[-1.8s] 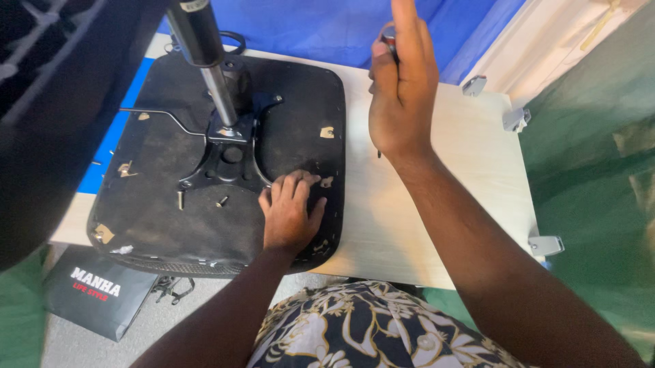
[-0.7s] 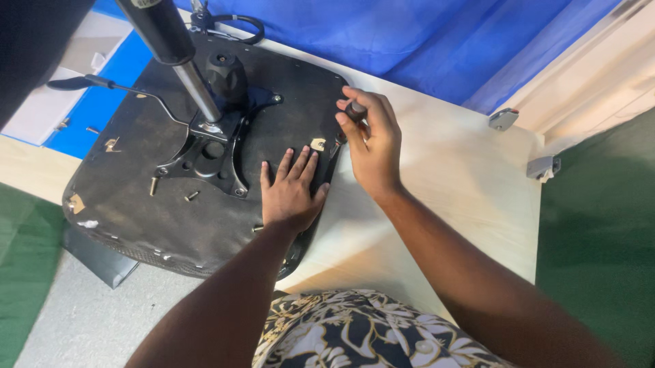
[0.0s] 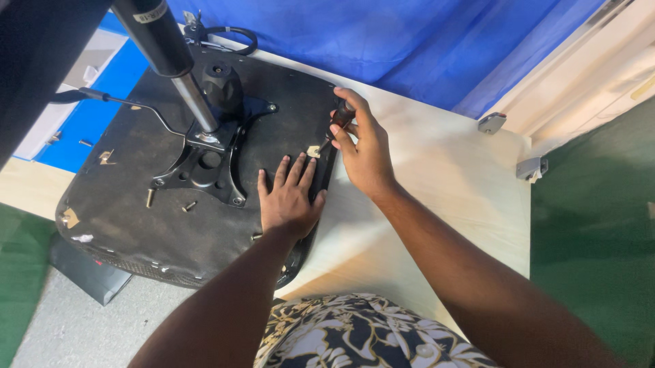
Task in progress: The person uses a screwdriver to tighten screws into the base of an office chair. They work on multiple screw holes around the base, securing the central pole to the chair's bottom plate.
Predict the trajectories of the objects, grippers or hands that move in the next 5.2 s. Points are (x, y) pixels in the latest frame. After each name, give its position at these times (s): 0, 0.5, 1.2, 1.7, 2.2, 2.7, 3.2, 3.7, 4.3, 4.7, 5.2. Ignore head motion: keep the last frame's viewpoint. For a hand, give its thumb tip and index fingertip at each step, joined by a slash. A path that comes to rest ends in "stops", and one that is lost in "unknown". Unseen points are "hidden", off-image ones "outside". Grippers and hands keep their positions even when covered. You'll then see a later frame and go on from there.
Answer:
red-handled screwdriver: (338, 123) (339, 120) (333, 121) (332, 122) (329, 124) (327, 124) (322, 127) (324, 122) (330, 118) (327, 117) (326, 130)
right hand: (334, 128)/(337, 91) (335, 125)/(337, 88) (323, 117)/(327, 86) (330, 105)/(334, 75) (323, 108)/(324, 74) (322, 110)/(319, 77) (317, 121)/(303, 89) (315, 106)/(312, 86) (324, 97)/(334, 83) (322, 97)/(329, 83) (320, 111)/(325, 107)

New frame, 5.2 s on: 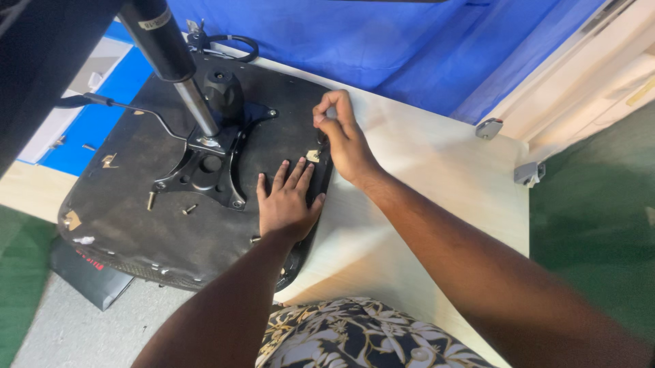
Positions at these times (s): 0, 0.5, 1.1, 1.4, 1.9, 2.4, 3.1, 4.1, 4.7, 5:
red-handled screwdriver: (322, 133) (324, 136) (323, 129) (320, 126) (327, 123) (331, 126) (323, 120) (321, 115) (324, 118) (326, 124)
right hand: (316, 115)/(321, 111) (314, 117)/(325, 119) (311, 116)/(334, 107) (313, 133)/(320, 116) (329, 136)/(317, 121) (323, 113)/(338, 97) (319, 105)/(321, 86) (325, 89)/(318, 74) (330, 98)/(321, 84) (327, 104)/(333, 90)

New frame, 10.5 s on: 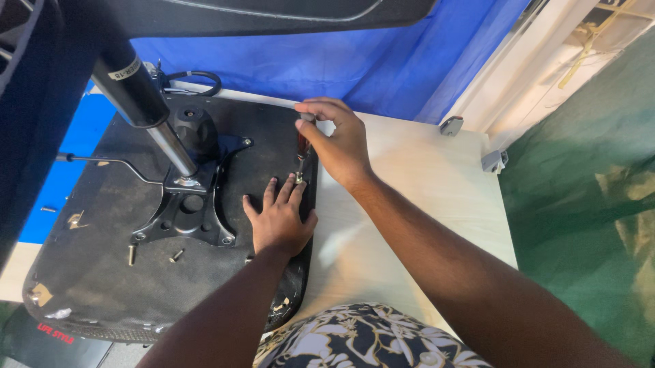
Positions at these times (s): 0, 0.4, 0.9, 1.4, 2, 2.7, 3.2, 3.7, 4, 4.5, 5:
right hand: (300, 124)/(298, 107) (305, 120)/(303, 100) (305, 120)/(303, 101) (304, 121)/(303, 101) (302, 123)/(302, 103) (308, 117)/(304, 100) (303, 123)/(305, 103) (304, 123)/(303, 109) (313, 114)/(306, 101) (308, 120)/(306, 102) (302, 124)/(301, 109)

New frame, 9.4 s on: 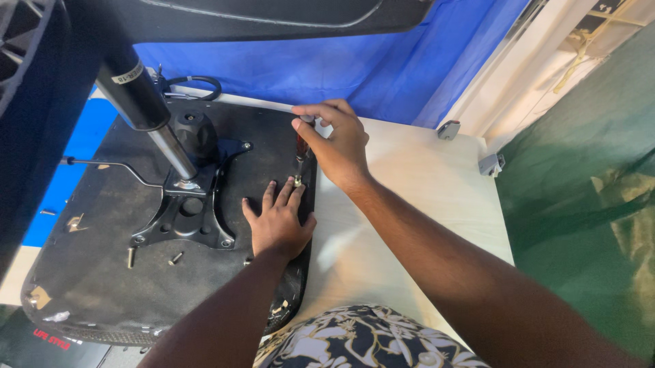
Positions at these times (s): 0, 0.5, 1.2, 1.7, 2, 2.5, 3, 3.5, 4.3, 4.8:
right hand: (297, 126)/(297, 112) (297, 124)/(299, 110) (298, 127)/(298, 110) (294, 128)/(296, 112) (307, 116)/(300, 103) (308, 117)/(304, 99) (300, 123)/(299, 101) (296, 125)/(295, 110) (304, 120)/(302, 99) (303, 118)/(303, 99)

